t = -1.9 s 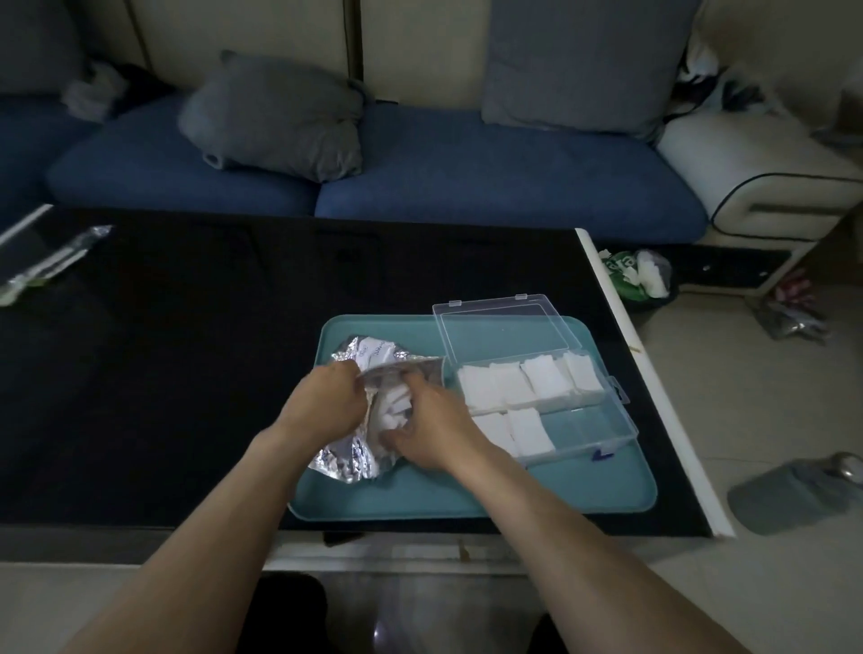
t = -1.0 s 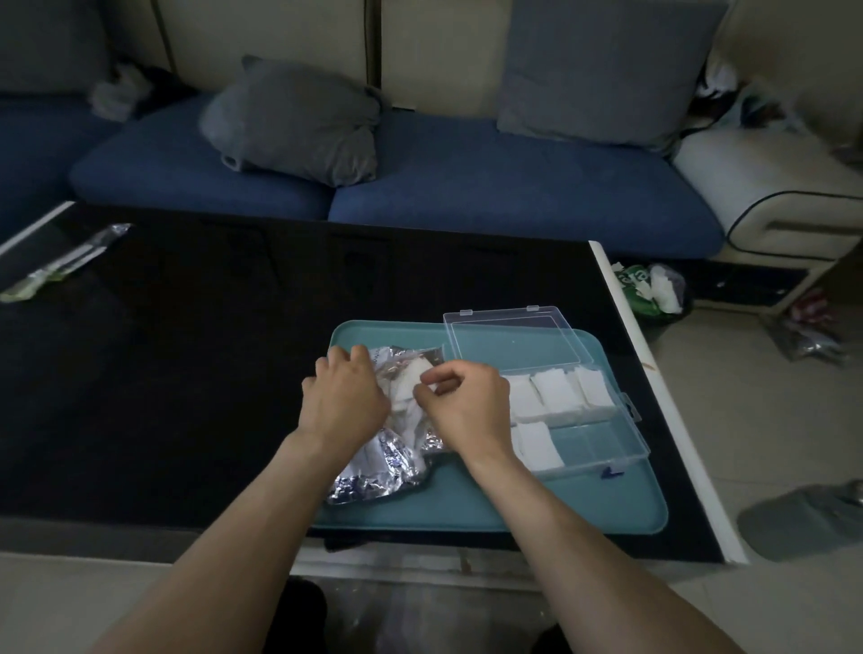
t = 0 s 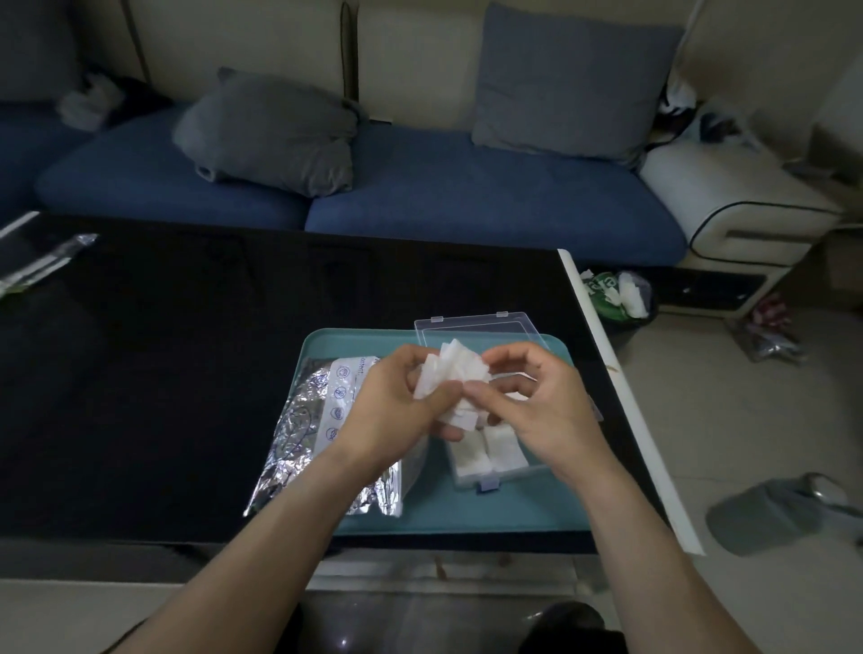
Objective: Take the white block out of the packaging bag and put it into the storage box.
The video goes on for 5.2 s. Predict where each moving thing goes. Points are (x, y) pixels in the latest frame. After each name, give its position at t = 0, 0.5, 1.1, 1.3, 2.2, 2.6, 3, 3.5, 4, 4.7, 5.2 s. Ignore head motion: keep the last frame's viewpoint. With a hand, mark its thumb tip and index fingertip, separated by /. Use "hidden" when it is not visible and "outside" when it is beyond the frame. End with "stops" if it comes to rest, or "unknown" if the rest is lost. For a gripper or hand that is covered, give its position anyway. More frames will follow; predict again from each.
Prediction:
bunch of white square pads: (454, 383) (467, 395) (483, 391) (464, 414) (472, 391) (471, 407) (461, 413) (464, 405) (453, 399) (458, 405) (460, 402)
left hand: (458, 385)/(447, 366) (449, 380)/(446, 379) (441, 392)/(437, 396) (448, 390)/(457, 425) (442, 383)/(463, 390) (468, 391)/(494, 433) (450, 363)/(505, 404) (455, 377)/(495, 399) (444, 366)/(475, 388) (462, 380)/(495, 400) (452, 376)/(491, 392)
right hand: (461, 387)/(480, 360) (462, 406)/(475, 354) (496, 393)/(493, 363) (478, 419)/(477, 383) (489, 385)/(490, 373) (482, 394)/(483, 370) (483, 388)/(474, 374) (461, 409)/(484, 366) (478, 401)/(478, 382) (467, 387)/(473, 361) (486, 384)/(498, 368)

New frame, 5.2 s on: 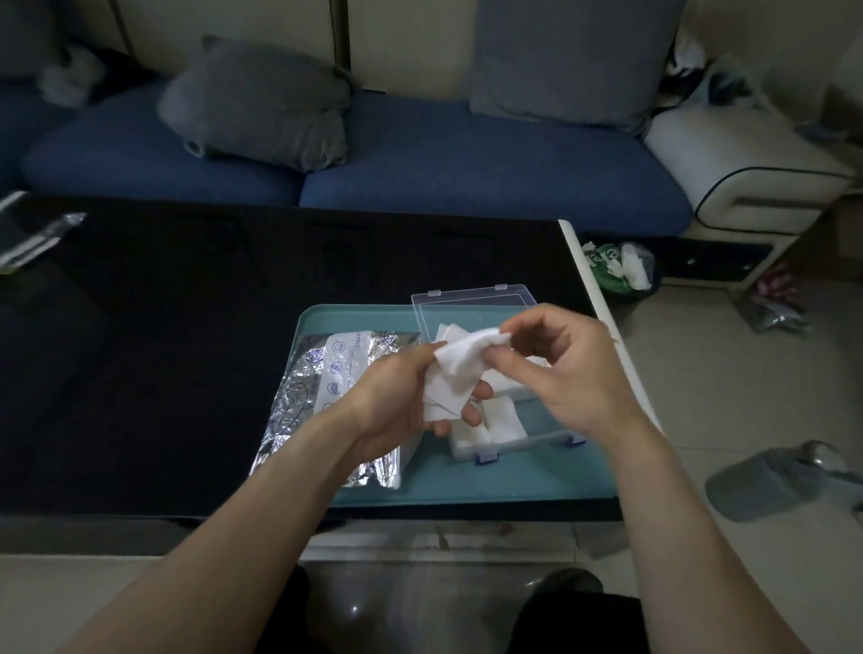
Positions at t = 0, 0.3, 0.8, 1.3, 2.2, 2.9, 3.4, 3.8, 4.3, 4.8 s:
bunch of white square pads: (456, 373) (464, 379) (455, 380) (462, 378) (442, 407) (447, 394) (451, 399) (514, 342) (469, 420) (469, 419)
left hand: (447, 348)/(487, 363) (456, 345)/(499, 374) (450, 350)/(495, 371) (450, 366)/(480, 383) (483, 386)/(490, 380) (476, 417)/(488, 395) (477, 426)/(484, 422) (460, 441)/(469, 439) (430, 441)/(434, 460) (447, 430)/(435, 444)
right hand: (482, 354)/(494, 338) (477, 367)/(482, 330) (472, 363)/(474, 345) (481, 366)/(484, 348) (428, 437)/(434, 315) (434, 429)/(420, 347) (473, 431)/(442, 360) (517, 343)/(518, 319) (466, 412)/(484, 392) (475, 420)/(473, 393)

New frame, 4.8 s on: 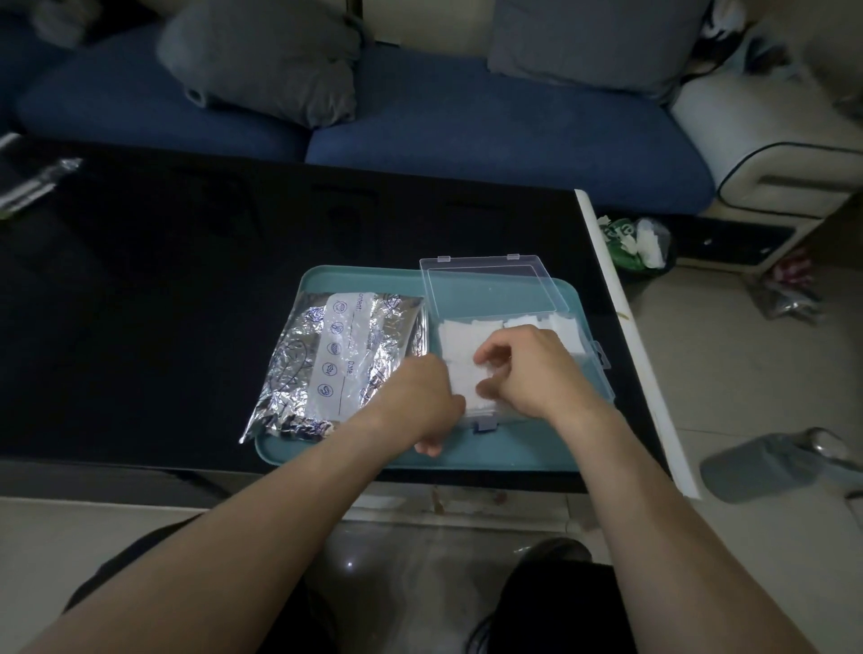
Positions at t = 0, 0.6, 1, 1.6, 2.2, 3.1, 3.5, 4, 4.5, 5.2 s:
silver foil packaging bag: (340, 365) (340, 365) (339, 371) (344, 375) (338, 380) (351, 403) stops
bunch of white square pads: hidden hidden hidden (380, 371) (370, 378) (401, 377) (394, 377) (422, 330) (452, 291) (436, 300)
left hand: (449, 396)/(436, 410) (444, 338)/(429, 367) (418, 345)/(375, 317) (331, 345)/(335, 356) (336, 340)/(341, 357) (384, 350)/(363, 374) (358, 351)/(354, 346) (361, 329)/(350, 318) (453, 287)/(436, 283) (429, 298)/(427, 296)
right hand: (477, 389)/(477, 362) (472, 387)/(456, 363) (456, 402)/(448, 368) (386, 397)/(383, 342) (356, 397)/(351, 383) (381, 393)/(387, 358) (390, 396)/(393, 361) (422, 331)/(436, 316) (465, 300)/(462, 287) (493, 295)/(511, 266)

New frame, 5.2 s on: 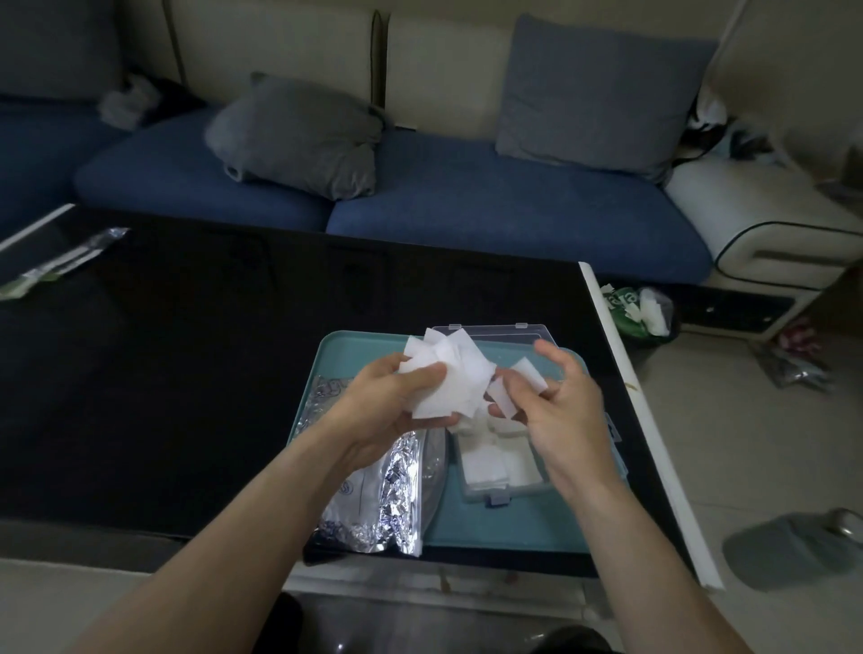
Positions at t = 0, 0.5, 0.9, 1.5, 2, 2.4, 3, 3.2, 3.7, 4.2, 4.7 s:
bunch of white square pads: (452, 373) (459, 388) (461, 395) (473, 419) (464, 405) (466, 416) (488, 401) (482, 395) (482, 393) (474, 416) (475, 400)
left hand: (445, 372)/(443, 369) (465, 379)/(459, 369) (471, 393)/(471, 385) (478, 443)/(484, 411) (460, 405)/(452, 407) (460, 417)/(459, 406) (456, 407)/(448, 399) (464, 409)/(456, 405) (482, 420)/(470, 404) (464, 427)/(456, 402) (461, 400)/(450, 381)
right hand: (506, 371)/(522, 343) (473, 386)/(491, 372) (496, 379)/(496, 370) (485, 401)/(495, 384) (501, 387)/(514, 388) (493, 398)/(500, 390) (540, 367)/(546, 352) (531, 362)/(549, 349) (522, 357)/(541, 354) (517, 419)/(517, 376) (519, 397)/(510, 378)

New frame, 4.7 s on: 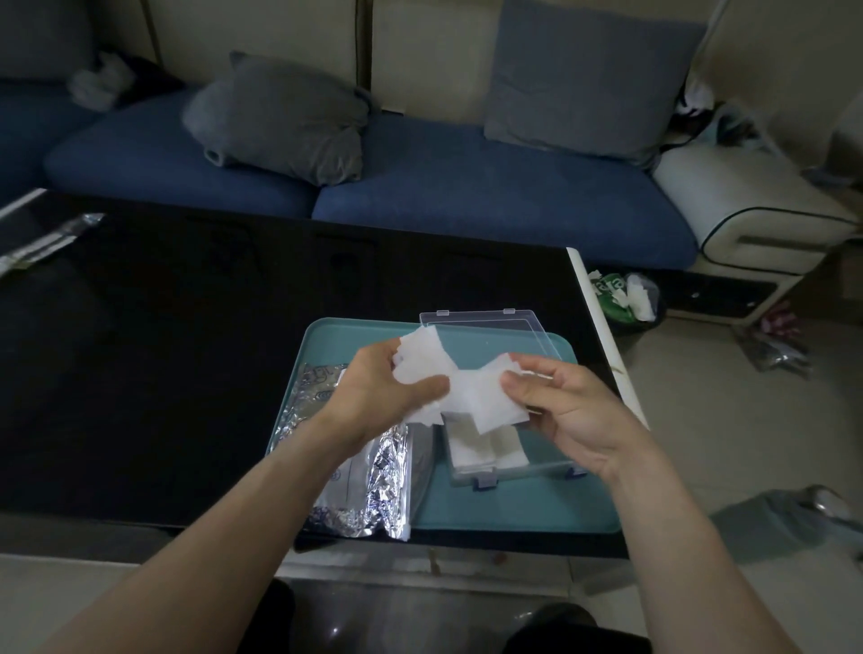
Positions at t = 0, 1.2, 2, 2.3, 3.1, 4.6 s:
bunch of white square pads: (461, 384) (455, 435) (447, 426) (453, 428) (485, 420) (467, 420)
left hand: (447, 384)/(436, 366) (464, 419)/(464, 430) (449, 355)/(458, 410) (464, 414)/(471, 418) (460, 406)/(459, 387) (448, 383)/(456, 386)
right hand: (504, 380)/(496, 362) (479, 427)/(480, 398) (457, 419)/(454, 380) (457, 422)/(443, 383) (518, 434)/(491, 383) (481, 438)/(471, 379)

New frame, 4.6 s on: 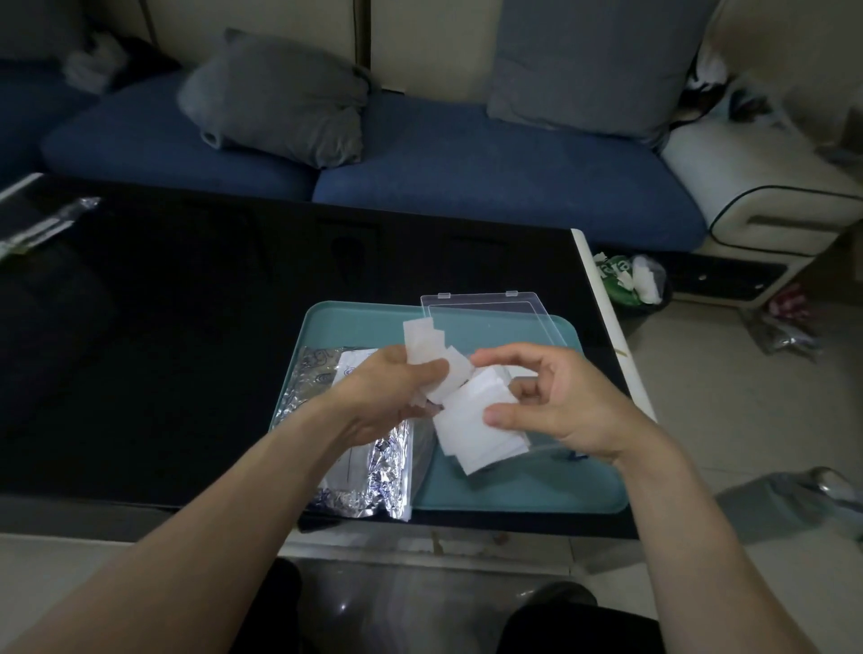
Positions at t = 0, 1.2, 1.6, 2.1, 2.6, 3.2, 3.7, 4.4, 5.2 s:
bunch of white square pads: (468, 402) (469, 393) (467, 398) (462, 392) (474, 388) (467, 385) (451, 385) (458, 397) (448, 366)
left hand: (449, 365)/(457, 369) (452, 337)/(480, 359) (435, 324)/(471, 357) (436, 330)/(455, 351) (443, 369)/(456, 376) (481, 400)/(493, 398) (480, 406)/(500, 408) (470, 441)/(497, 448) (459, 328)/(509, 370)
right hand: (482, 419)/(472, 360) (486, 412)/(474, 334) (474, 421)/(467, 349) (478, 423)/(465, 349) (502, 400)/(500, 353) (459, 412)/(475, 317) (477, 373)/(460, 338) (493, 374)/(481, 366) (470, 353)/(473, 356)

